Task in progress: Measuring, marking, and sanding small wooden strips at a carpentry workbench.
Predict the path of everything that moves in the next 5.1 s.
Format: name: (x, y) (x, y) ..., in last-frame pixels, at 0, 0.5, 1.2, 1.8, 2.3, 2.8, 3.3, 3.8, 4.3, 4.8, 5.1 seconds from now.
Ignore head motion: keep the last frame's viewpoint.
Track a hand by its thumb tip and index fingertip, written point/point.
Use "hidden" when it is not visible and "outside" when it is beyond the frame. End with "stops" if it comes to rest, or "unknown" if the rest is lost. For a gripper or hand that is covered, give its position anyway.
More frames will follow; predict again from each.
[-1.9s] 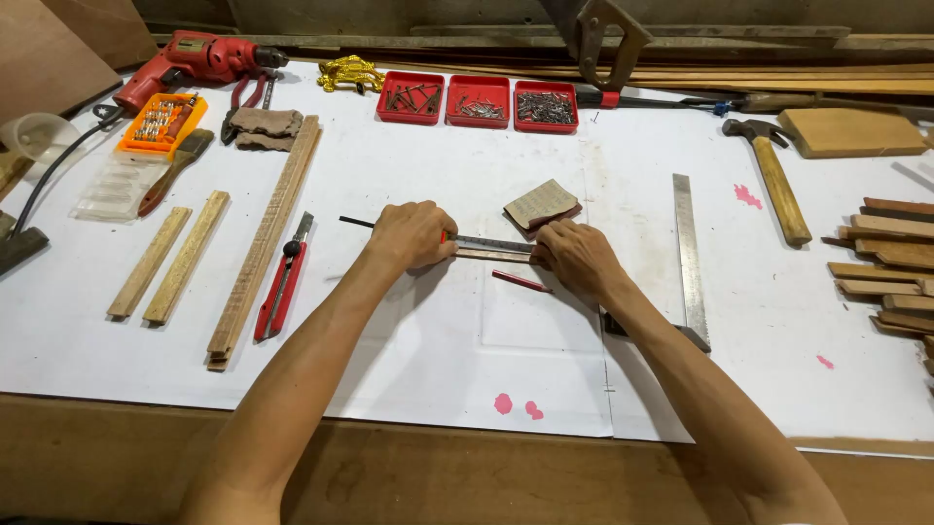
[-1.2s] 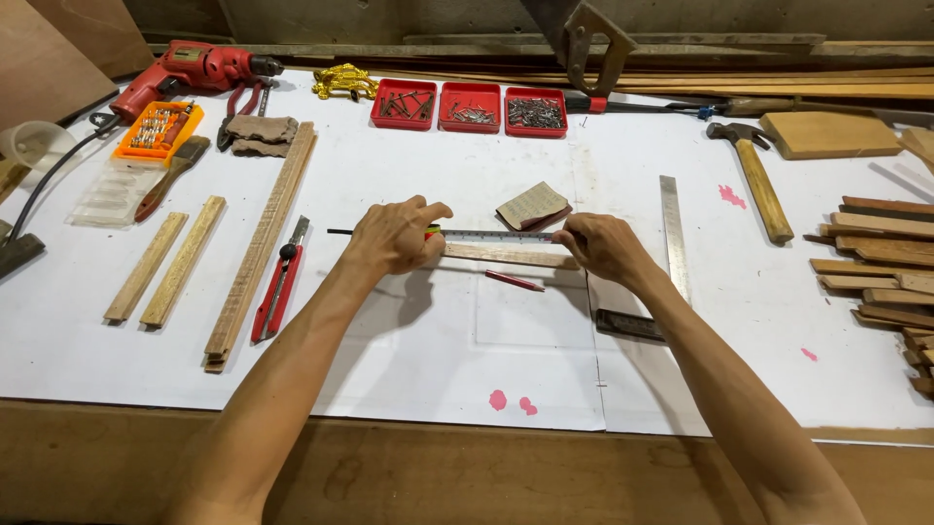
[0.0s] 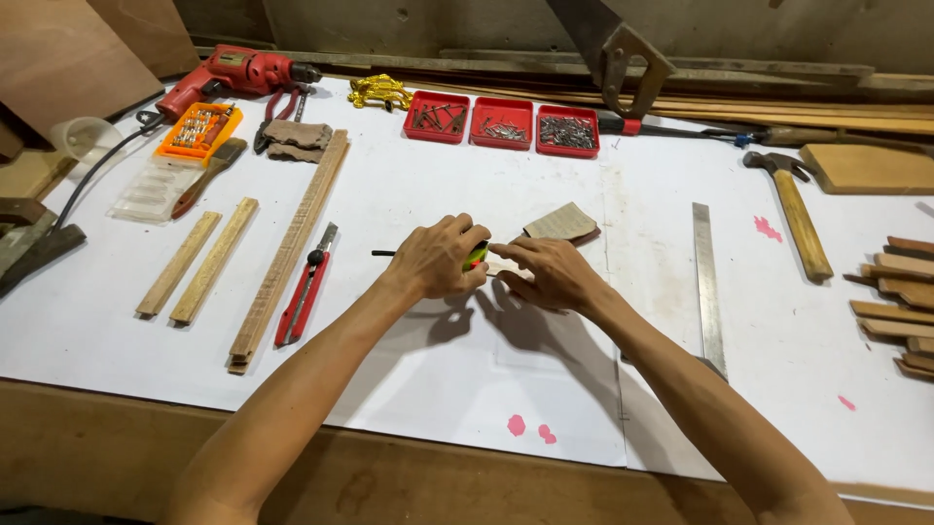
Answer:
black and green tape measure: (474, 257) (443, 182) (436, 159) (430, 169) stops
short thin wooden strip: (504, 271) (504, 271) (504, 271) (504, 271) (504, 271) (504, 271) (504, 271) (504, 271) (504, 271) (504, 271) (524, 275)
metal try square with dark handle: (709, 306) (709, 306) (709, 306) (709, 306) (709, 306) (709, 306) (712, 299) (705, 266) (589, 199) (526, 203) (512, 218)
left hand: (481, 269)/(480, 240) (449, 192)/(435, 165) (438, 161)/(427, 147) (470, 198)/(466, 175) (552, 284)/(546, 268) (649, 315)/(645, 296) (705, 385)/(692, 352) (676, 351)/(668, 330) (586, 283)/(564, 277) (526, 274)/(505, 273) (512, 274)/(486, 275)
right hand: (502, 277)/(492, 248) (462, 200)/(441, 166) (445, 188)/(435, 147) (484, 214)/(472, 186) (572, 280)/(570, 266) (665, 312)/(665, 296) (724, 385)/(726, 340) (704, 364)/(704, 295) (582, 309)/(580, 240) (525, 297)/(523, 242) (544, 279)/(544, 273)

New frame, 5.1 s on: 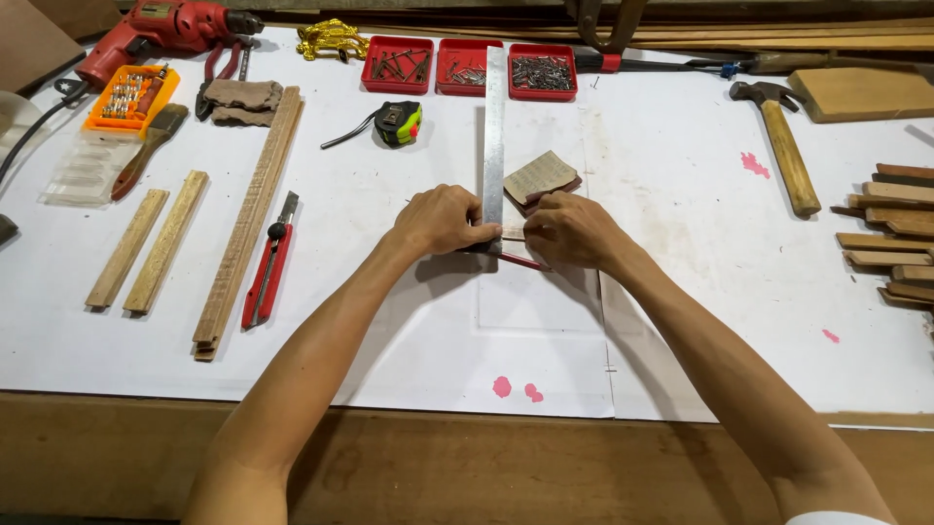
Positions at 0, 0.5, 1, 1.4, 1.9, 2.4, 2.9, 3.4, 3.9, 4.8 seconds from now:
short thin wooden strip: (509, 233) (482, 227) stops
metal try square with dark handle: (493, 172) (464, 178) (464, 193) (464, 185) stops
red pencil: (520, 261) (520, 261) (499, 225) (504, 191) (505, 197) (504, 201) (503, 199) (504, 200) (502, 203) (501, 207)
left hand: (496, 236)/(468, 238) (466, 242)/(436, 242) (466, 249)/(440, 244) (462, 267)/(444, 236) (458, 264)/(460, 240) (465, 253)/(463, 233) stops
right hand: (531, 238)/(531, 231) (495, 237)/(503, 229) (492, 232)/(503, 232) (492, 192)/(495, 192) (493, 197)/(494, 200) (487, 202)/(492, 211) (486, 202)/(488, 204) (487, 206)/(491, 212) (487, 206)/(492, 211) (492, 207)/(489, 197)

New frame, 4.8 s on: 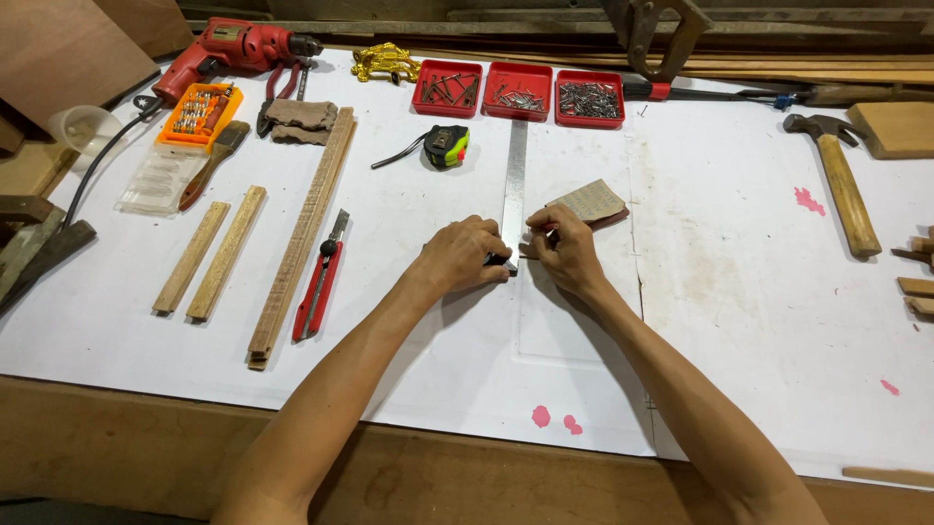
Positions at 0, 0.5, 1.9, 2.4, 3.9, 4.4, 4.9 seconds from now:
short thin wooden strip: (524, 249) (524, 249) (518, 258) (601, 270) (644, 286) (644, 295) (644, 295)
red pencil: (543, 233) (532, 205) (524, 209) stops
left hand: (505, 280)/(505, 261) (504, 278)/(504, 258) (491, 274)/(484, 267) (582, 285)/(582, 263) (625, 265)/(616, 222) (609, 229)/(601, 175) (611, 219)/(604, 190)
right hand: (535, 234)/(532, 224) (535, 241)/(523, 209) (542, 269)/(540, 260) (627, 286)/(631, 273) (641, 294)/(641, 219) (612, 218)/(602, 176) (614, 217)/(601, 191)

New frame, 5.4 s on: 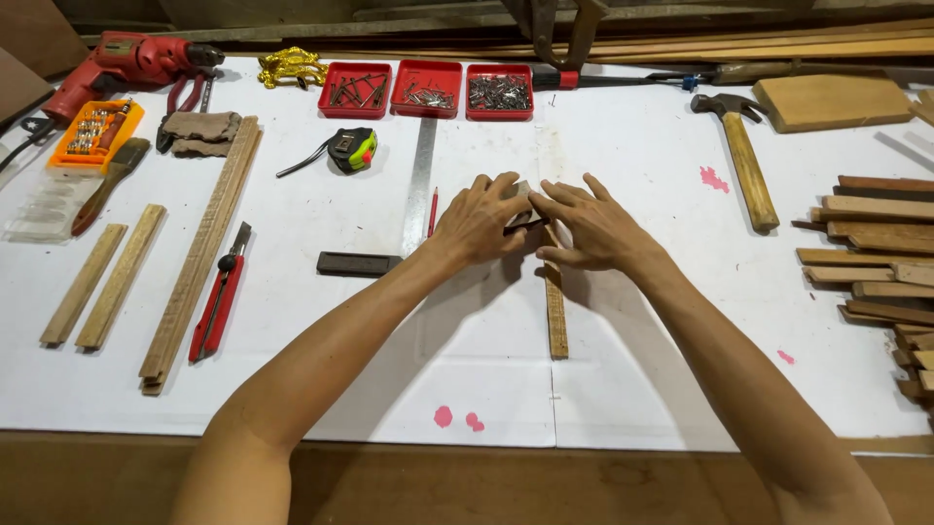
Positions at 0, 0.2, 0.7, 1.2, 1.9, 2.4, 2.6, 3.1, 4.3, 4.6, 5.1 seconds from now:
short thin wooden strip: (553, 289) (553, 277) (553, 266) (554, 251) (556, 251) (558, 250) (553, 237) stops
folded sandpaper: (515, 204) (535, 241) (546, 243) (541, 187) (550, 223) (554, 229) (553, 250) (545, 175) (549, 180) (556, 240) (548, 181)
left hand: (522, 239)/(533, 205) (529, 266)/(545, 241) (540, 270)/(557, 252) (544, 209)/(555, 192) (546, 253)/(557, 234) (552, 256)/(561, 238) (554, 281)/(559, 264) (551, 196)/(554, 184) (554, 205)/(557, 193) (557, 267)/(565, 254) (549, 204)/(555, 190)
right hand: (538, 257)/(532, 193) (563, 309)/(559, 209) (554, 301)/(555, 213) (551, 287)/(572, 189) (556, 297)/(559, 201) (555, 296)/(564, 200) (555, 294)/(561, 199) (552, 287)/(576, 187) (555, 285)/(578, 188) (558, 287)/(563, 198) (558, 284)/(579, 187)

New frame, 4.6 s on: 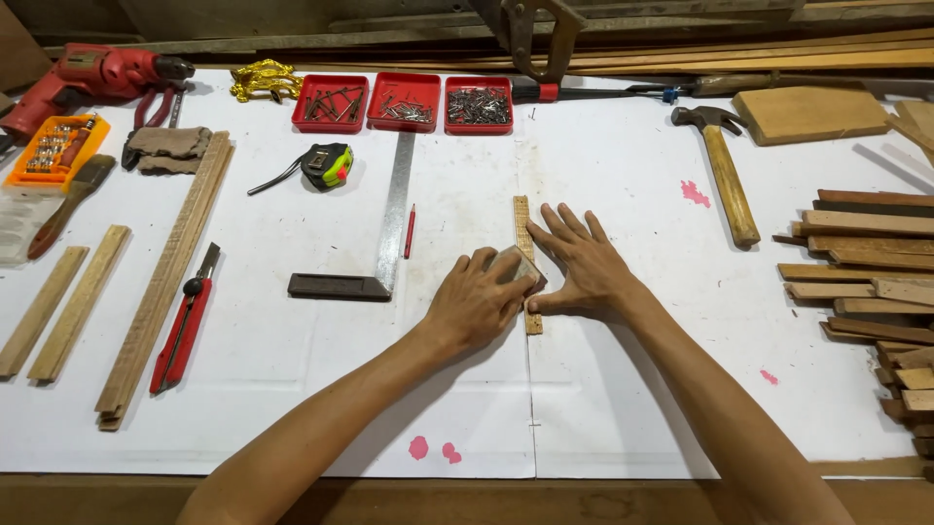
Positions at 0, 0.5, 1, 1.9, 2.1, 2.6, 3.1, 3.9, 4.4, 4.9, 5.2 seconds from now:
folded sandpaper: (521, 271) (514, 208) (520, 240) (518, 189) (520, 224) (521, 259) (514, 191) (512, 237) (514, 193) (517, 282) (519, 258)
left hand: (523, 299)/(531, 285) (515, 232)/(521, 217) (526, 266)/(527, 251) (521, 212)/(527, 199) (522, 250)/(529, 235) (520, 286)/(527, 270) (515, 215)/(522, 198) (515, 262)/(517, 247) (517, 217)/(522, 203) (520, 309)/(524, 295) (521, 282)/(525, 269)
right hand: (526, 318)/(529, 224) (525, 316)/(546, 213) (523, 316)/(538, 214) (524, 311)/(551, 210) (522, 310)/(542, 208) (525, 321)/(527, 222) (526, 312)/(548, 212) (523, 313)/(530, 216) (519, 300)/(543, 205) (538, 245)/(527, 213) (541, 239)/(525, 214)

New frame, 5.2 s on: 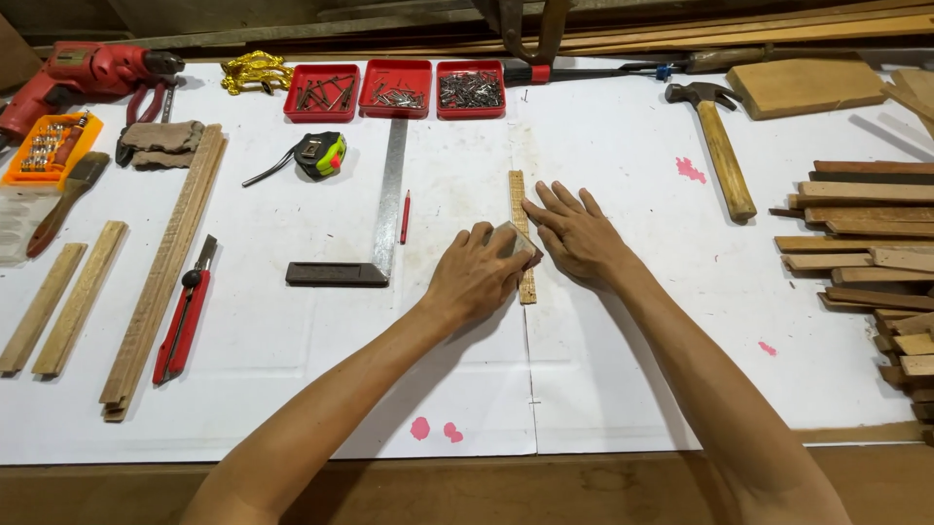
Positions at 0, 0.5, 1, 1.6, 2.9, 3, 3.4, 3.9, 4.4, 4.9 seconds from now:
folded sandpaper: (520, 246) (526, 261) (521, 266) (523, 283) (517, 263) (516, 238) (515, 210) (515, 253) (519, 184) (521, 202)
left hand: (522, 271)/(526, 257) (520, 285)/(532, 273) (522, 292)/(518, 281) (520, 311)/(527, 295) (526, 283)/(517, 279) (519, 256)/(518, 249) (517, 227)/(517, 220) (520, 276)/(522, 260) (521, 199)/(524, 193) (523, 223)/(525, 210)
right hand: (541, 227)/(525, 202) (538, 226)/(524, 199) (539, 226)/(524, 202) (546, 228)/(525, 203) (546, 231)/(525, 201) (545, 228)/(525, 200) (518, 286)/(530, 199) (520, 294)/(525, 199) (527, 291)/(550, 188) (524, 287)/(546, 188)

